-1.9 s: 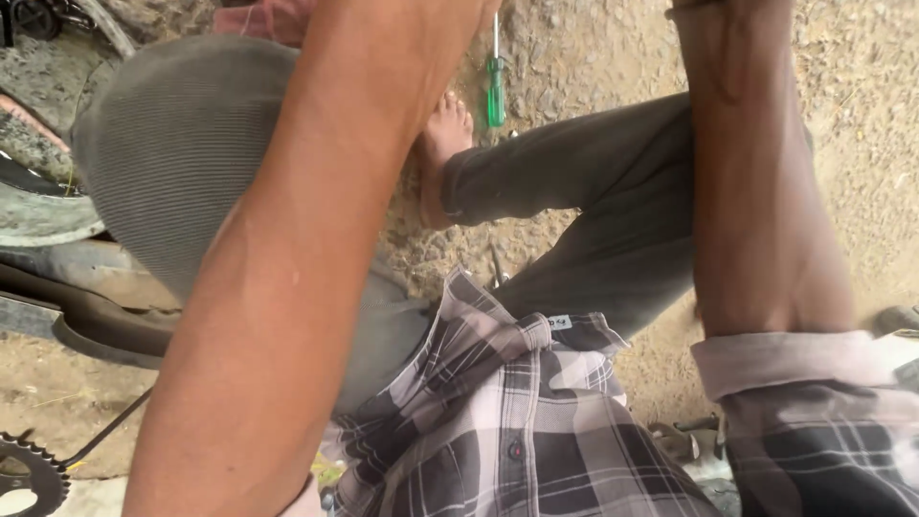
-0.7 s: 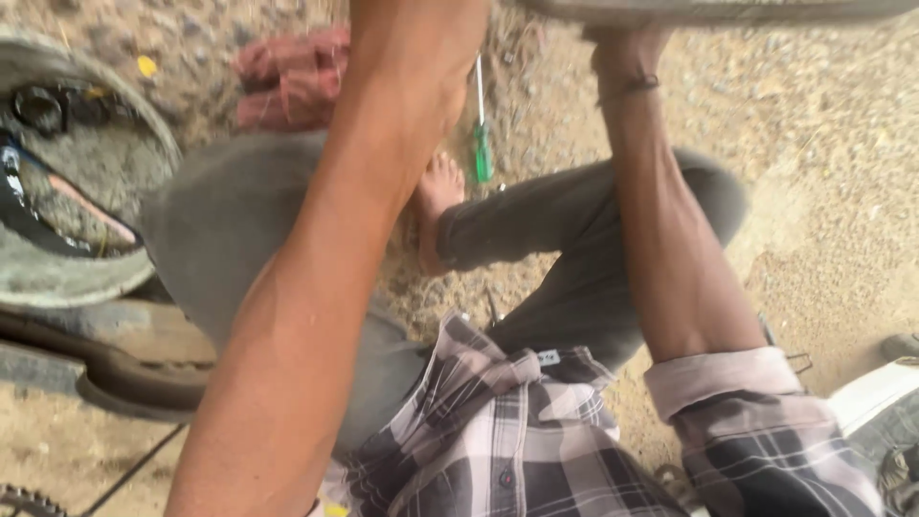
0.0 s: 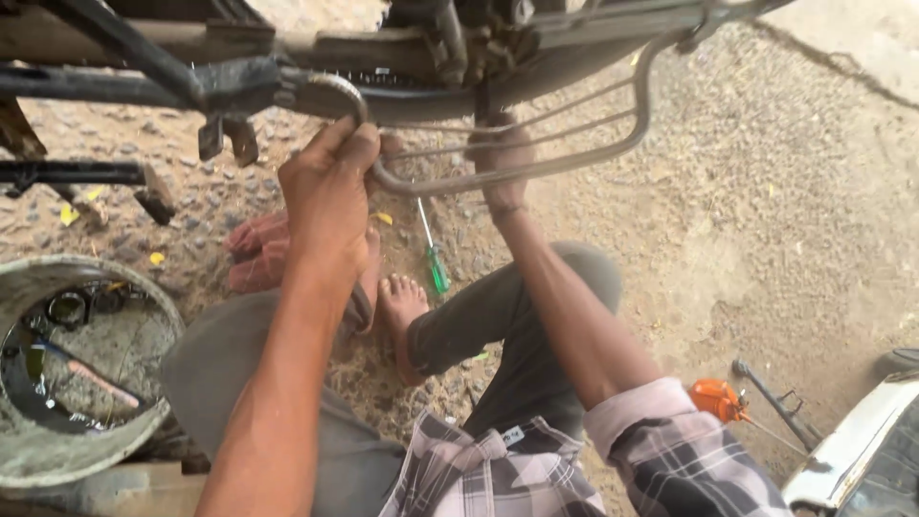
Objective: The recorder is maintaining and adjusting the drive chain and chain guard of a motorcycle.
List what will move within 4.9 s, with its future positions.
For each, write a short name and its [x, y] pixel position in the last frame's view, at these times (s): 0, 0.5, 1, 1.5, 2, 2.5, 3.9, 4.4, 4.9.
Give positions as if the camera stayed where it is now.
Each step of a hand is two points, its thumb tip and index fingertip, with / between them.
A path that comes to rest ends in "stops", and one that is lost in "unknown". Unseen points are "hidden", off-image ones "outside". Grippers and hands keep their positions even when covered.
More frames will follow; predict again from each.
flat metal spanner: [485, 109] [528, 83] [527, 52] [514, 57] [515, 67] [520, 62] [510, 70] [511, 70] [518, 72]
right hand: [482, 125]/[485, 113] [522, 122]/[523, 109] [528, 80]/[533, 53] [513, 93]/[516, 61] [536, 85]/[535, 82] [527, 89]/[523, 78] [527, 98]/[527, 73] [516, 94]/[515, 76] [527, 96]/[533, 72]

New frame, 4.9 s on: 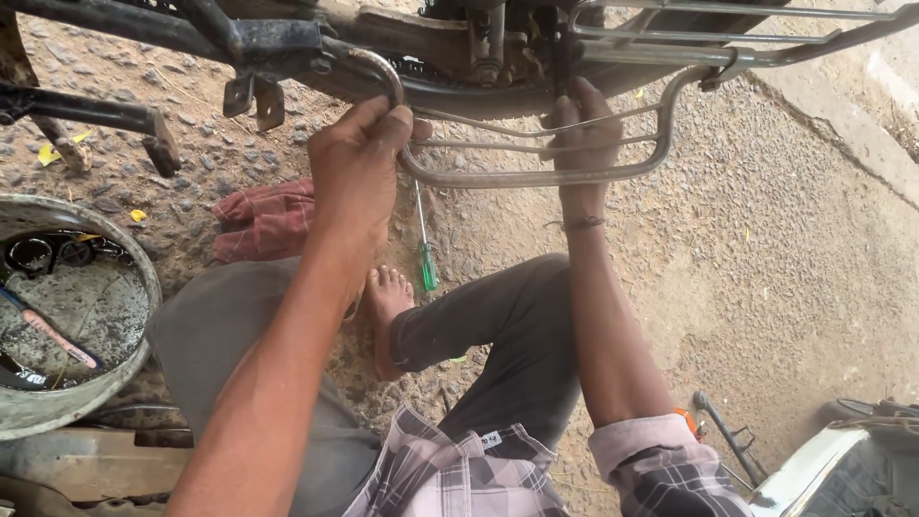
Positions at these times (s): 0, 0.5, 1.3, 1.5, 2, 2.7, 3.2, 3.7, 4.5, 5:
flat metal spanner: [561, 75] [552, 76] [549, 78] [549, 77] [591, 128] [534, 148] [530, 155] [550, 141] [586, 124] [574, 107]
left hand: [406, 112]/[414, 100] [413, 112]/[421, 101] [409, 111]/[416, 103] [410, 109]/[414, 97] [407, 113]/[412, 99] outside outside outside outside outside
right hand: [567, 101]/[575, 78] [557, 108]/[563, 87] [561, 102]/[568, 80] [558, 102]/[563, 81] [575, 140]/[576, 131] [528, 161]/[524, 156] [511, 174]/[512, 169] [536, 157]/[532, 156] [562, 145]/[565, 137] [569, 119]/[571, 115]

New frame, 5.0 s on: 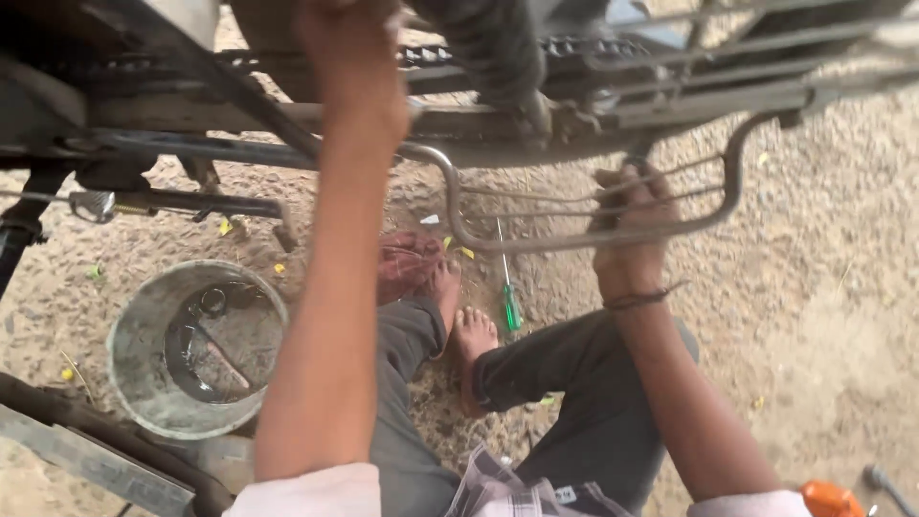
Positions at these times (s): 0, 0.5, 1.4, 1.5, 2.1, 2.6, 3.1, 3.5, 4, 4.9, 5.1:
flat metal spanner: [635, 161] [598, 136] [607, 131] [611, 129] [618, 127] [626, 127] [630, 115] [657, 117] [639, 109] [606, 117] [598, 117]
left hand: outside outside [418, 172]/[396, 164] [444, 188]/[435, 191] [471, 193]/[495, 189] [468, 190]/[493, 201] [465, 191]/[487, 190] [464, 192]/[490, 191] [461, 192]/[485, 191] stops
right hand: [629, 173]/[631, 168] [598, 164]/[591, 156] [609, 159]/[615, 130] [619, 157]/[623, 130] [627, 159]/[623, 138] [625, 157]/[628, 132] [634, 144]/[630, 118] [653, 120]/[647, 126] [616, 103]/[620, 124] [611, 148]/[603, 130] [608, 142]/[600, 128]

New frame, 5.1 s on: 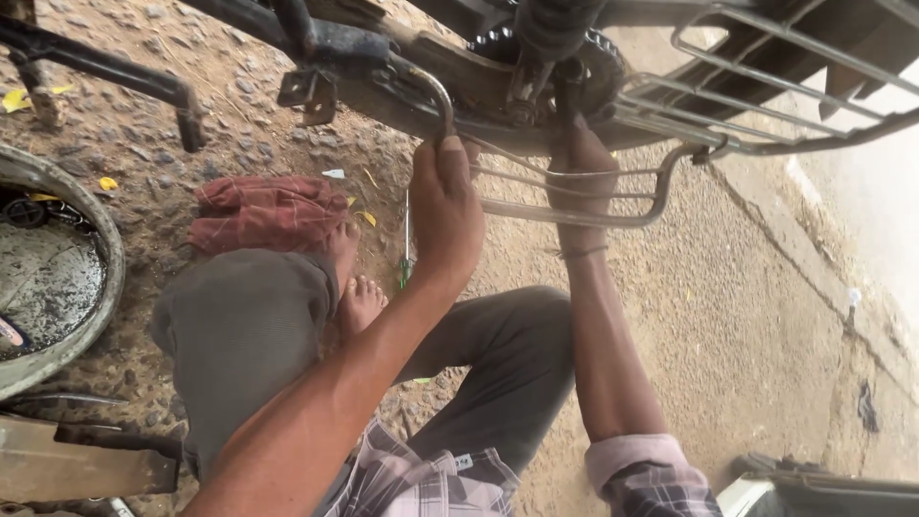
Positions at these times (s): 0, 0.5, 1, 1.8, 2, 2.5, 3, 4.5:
flat metal spanner: [566, 103] [579, 108] [562, 116] [581, 111] [568, 113] [565, 113] [564, 111] [587, 111]
right hand: [570, 129]/[564, 115] [577, 140]/[571, 116] [576, 139]/[571, 118] [590, 134]/[591, 118] [582, 136]/[581, 118] [580, 125]/[571, 108] [578, 130]/[579, 114] [600, 140]/[597, 122]

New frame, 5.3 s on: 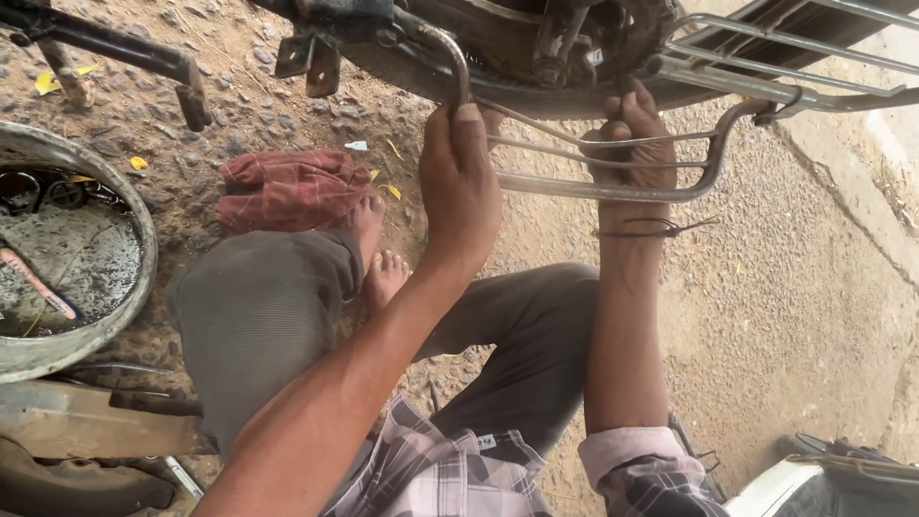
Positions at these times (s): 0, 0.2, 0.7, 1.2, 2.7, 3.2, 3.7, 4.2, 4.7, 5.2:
flat metal spanner: [623, 78] [606, 78] [610, 78] [614, 78] [605, 60] [628, 74] [615, 73] [591, 127] [539, 130] [524, 117]
left hand: [466, 110]/[479, 109] [469, 107]/[482, 107] [480, 123]/[448, 83] [433, 103]/[439, 96] [468, 112]/[479, 106] [470, 110]/[482, 104] [467, 110]/[478, 101] [466, 114]/[478, 111] [476, 103]/[480, 133] [483, 108]/[496, 126]
right hand: [630, 97]/[632, 82] [620, 97]/[625, 82] [628, 110]/[612, 90] [628, 97]/[628, 72] [602, 105]/[614, 62] [628, 96]/[629, 70] [616, 102]/[626, 69] [575, 156]/[586, 138] [529, 141]/[530, 121] [528, 121]/[530, 108]

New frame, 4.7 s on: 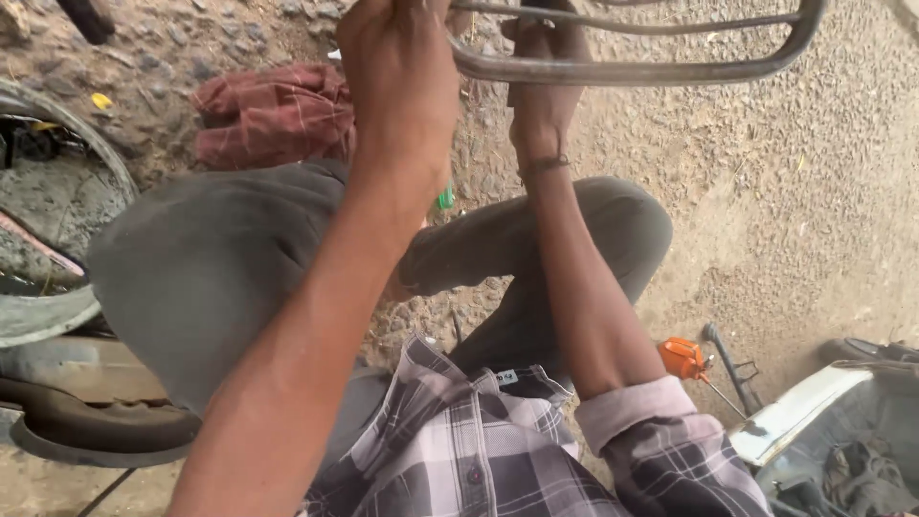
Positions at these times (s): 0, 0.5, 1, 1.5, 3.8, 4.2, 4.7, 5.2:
flat metal spanner: [543, 11] outside hidden hidden hidden [556, 11] outside [530, 1]
left hand: outside/[448, 19] outside/[461, 2] outside/[487, 4] outside outside outside/[465, 4] outside/[457, 7] [433, 4]/[461, 13]
right hand: [531, 29]/[530, 0] [529, 1]/outside [491, 41]/[510, 52] [488, 19]/[491, 34] unknown

